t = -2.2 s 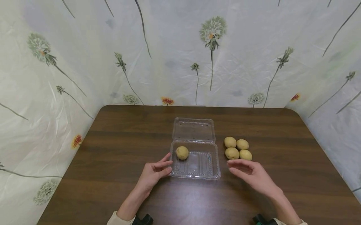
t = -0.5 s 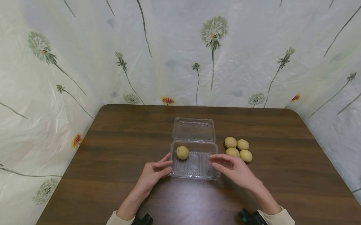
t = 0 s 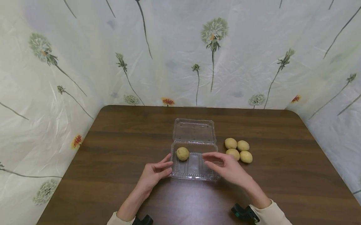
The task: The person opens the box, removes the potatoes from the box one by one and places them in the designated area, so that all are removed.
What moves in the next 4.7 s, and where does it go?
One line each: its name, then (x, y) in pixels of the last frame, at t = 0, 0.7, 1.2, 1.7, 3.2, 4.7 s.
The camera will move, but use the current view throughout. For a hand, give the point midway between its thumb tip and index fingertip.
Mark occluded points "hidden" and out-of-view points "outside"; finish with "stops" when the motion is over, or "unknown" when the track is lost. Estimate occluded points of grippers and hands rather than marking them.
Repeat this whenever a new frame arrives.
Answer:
right hand: (210, 158) (200, 155) (196, 152) (192, 150) (186, 156) (190, 157)

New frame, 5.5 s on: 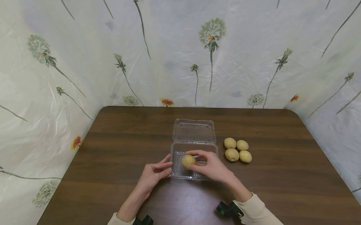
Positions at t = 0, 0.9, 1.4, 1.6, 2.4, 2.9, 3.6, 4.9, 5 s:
small yellow potato: (189, 162) (193, 162) (195, 163) (196, 164) (200, 164) (204, 165) (207, 164) (218, 165) (219, 165)
right hand: (194, 158) (199, 159) (201, 160) (201, 160) (206, 161) (209, 161) (213, 160) (224, 160) (225, 161)

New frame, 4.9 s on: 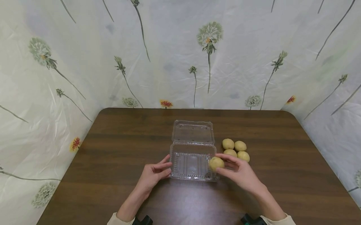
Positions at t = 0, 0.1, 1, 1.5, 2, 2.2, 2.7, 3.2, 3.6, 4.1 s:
small yellow potato: (217, 164) (218, 164) (225, 166) (228, 168) (232, 169) (233, 169) (235, 169) (237, 169) (238, 168) hidden
right hand: (222, 160) (223, 160) (231, 161) (234, 163) (237, 163) (238, 163) (240, 164) (241, 164) (243, 163) unknown

